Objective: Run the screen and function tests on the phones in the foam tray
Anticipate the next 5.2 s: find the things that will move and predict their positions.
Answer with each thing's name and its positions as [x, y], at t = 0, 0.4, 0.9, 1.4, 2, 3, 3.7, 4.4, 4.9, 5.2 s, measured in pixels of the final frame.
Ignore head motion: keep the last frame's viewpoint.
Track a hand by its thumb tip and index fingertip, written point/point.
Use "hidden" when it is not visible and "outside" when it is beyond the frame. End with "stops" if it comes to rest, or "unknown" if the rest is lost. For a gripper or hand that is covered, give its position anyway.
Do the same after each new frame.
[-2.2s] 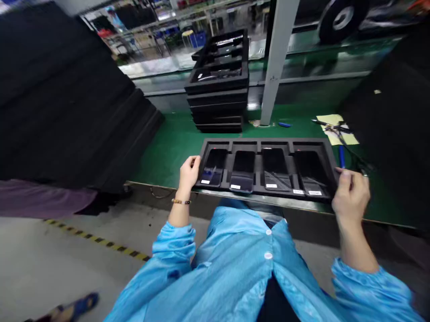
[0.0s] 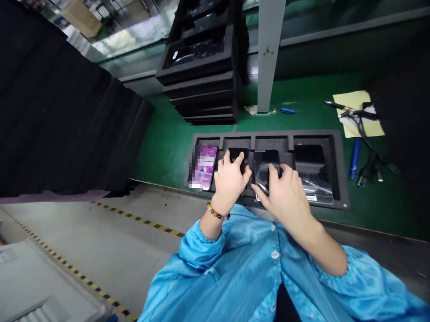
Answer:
left hand: [246, 167]/[242, 154] [245, 165]/[243, 155] [234, 175]/[234, 161] [219, 169]/[219, 156] [189, 161]/[192, 153] [201, 170]/[202, 159] [201, 168]/[206, 161] [217, 177]/[225, 173] [223, 177]/[233, 167] [223, 176]/[232, 167]
right hand: [253, 184]/[270, 166] [255, 178]/[268, 163] [293, 193]/[298, 174] [278, 196]/[266, 181] [289, 162]/[285, 144] [331, 182]/[321, 166] [331, 174]/[319, 162] [331, 172]/[316, 164] [284, 174]/[274, 162] [278, 179]/[268, 168]

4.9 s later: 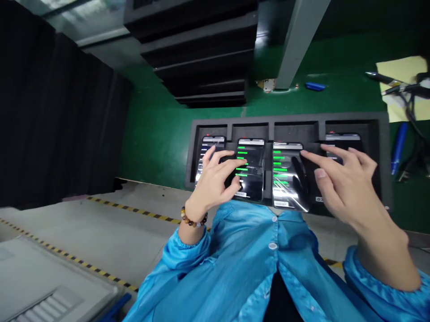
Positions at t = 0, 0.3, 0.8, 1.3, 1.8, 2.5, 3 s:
left hand: [236, 177]/[248, 165] [235, 176]/[247, 165] [238, 168]/[251, 151] [217, 176]/[235, 169] [197, 178]/[213, 171] [191, 170]/[205, 157] [192, 168]/[205, 156]
right hand: [317, 174]/[300, 156] [310, 180]/[293, 165] [309, 175]/[293, 161] [304, 163]/[292, 148] [279, 191]/[259, 176] [276, 173]/[260, 160] [274, 172]/[260, 159]

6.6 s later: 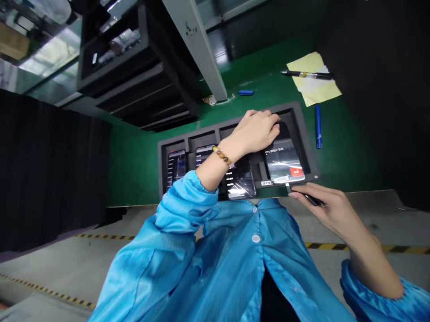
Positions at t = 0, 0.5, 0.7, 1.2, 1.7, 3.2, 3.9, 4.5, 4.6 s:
bunch of short black cables: [309, 197] [312, 195] [313, 196] [312, 209] [266, 208] [262, 203] [242, 221] [228, 204] [228, 204]
left hand: [277, 125]/[280, 124] [277, 126]/[280, 124] [274, 125]/[279, 122] [233, 139]/[236, 135] [232, 149]/[236, 145] [238, 147]/[240, 139] [204, 156]/[209, 147] [203, 156]/[207, 144] [203, 156]/[206, 144]
right hand: [294, 199]/[290, 193] [295, 195]/[292, 190] [303, 194]/[297, 190] [297, 210]/[301, 210] [258, 217]/[254, 215] [257, 210]/[253, 205] [223, 232]/[225, 230] [212, 212]/[217, 207] [212, 211]/[220, 210]

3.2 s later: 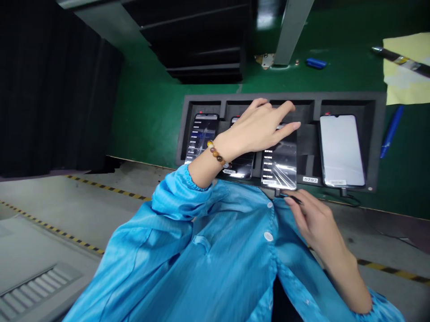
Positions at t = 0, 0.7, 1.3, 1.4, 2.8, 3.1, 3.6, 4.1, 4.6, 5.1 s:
bunch of short black cables: [289, 197] [266, 208] [253, 188] [253, 188] [262, 193] stops
left hand: [300, 125]/[296, 118] [246, 126]/[250, 117] [246, 125]/[250, 113] [248, 125]/[249, 113] [222, 168]/[234, 156] [233, 175]/[246, 164] [222, 162]/[229, 151] [189, 141]/[191, 132] [277, 207]/[286, 183] [281, 183]/[285, 160]
right hand: [287, 203]/[283, 197] [246, 215]/[245, 213] [237, 192]/[240, 188] [237, 191]/[241, 191] [378, 202]/[366, 184] [355, 201]/[347, 181] [378, 188]/[390, 166] [368, 175]/[359, 153] [366, 178]/[364, 153] [370, 173]/[365, 150]

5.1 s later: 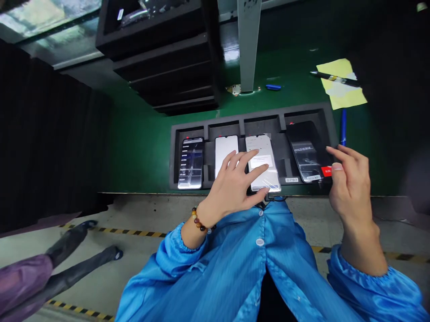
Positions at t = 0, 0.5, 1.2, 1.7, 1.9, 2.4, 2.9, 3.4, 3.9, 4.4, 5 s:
blue stylus pen: [343, 127] [343, 127] [391, 181] [377, 181] [374, 181] [380, 183] [338, 202] [300, 200] [304, 199] [258, 199] [249, 197]
left hand: [267, 188]/[266, 167] [267, 184]/[268, 162] [148, 156]/[159, 153] [143, 156]/[158, 155] [144, 156]/[157, 153] [144, 157]/[157, 154] [142, 155]/[158, 154] [145, 157]/[161, 154] [144, 158]/[161, 154] [156, 162]/[173, 162] [157, 161]/[174, 161]
right hand: [335, 166]/[327, 148] [345, 132]/[359, 119] [349, 161]/[360, 168] [331, 164]/[357, 183] [330, 166]/[355, 185] [330, 167]/[359, 184] [305, 183]/[323, 191] [275, 186]/[295, 200] [278, 186]/[299, 199] [245, 190]/[266, 197] [241, 186]/[260, 196]

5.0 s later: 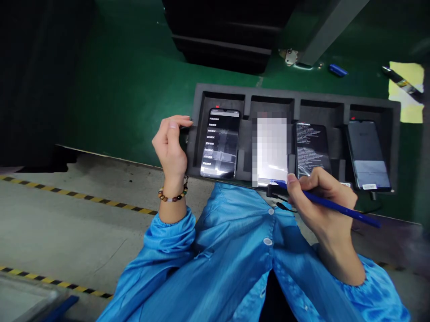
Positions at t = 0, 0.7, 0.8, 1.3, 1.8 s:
blue stylus pen: [331, 205] outside outside [414, 148] [414, 148]
left hand: [172, 118]/[193, 128] [171, 123]/[188, 125] stops
right hand: [285, 182]/[308, 199] [397, 164]/[429, 167] [408, 170]/[424, 163] [366, 196]/[372, 197] [361, 195]/[370, 192]

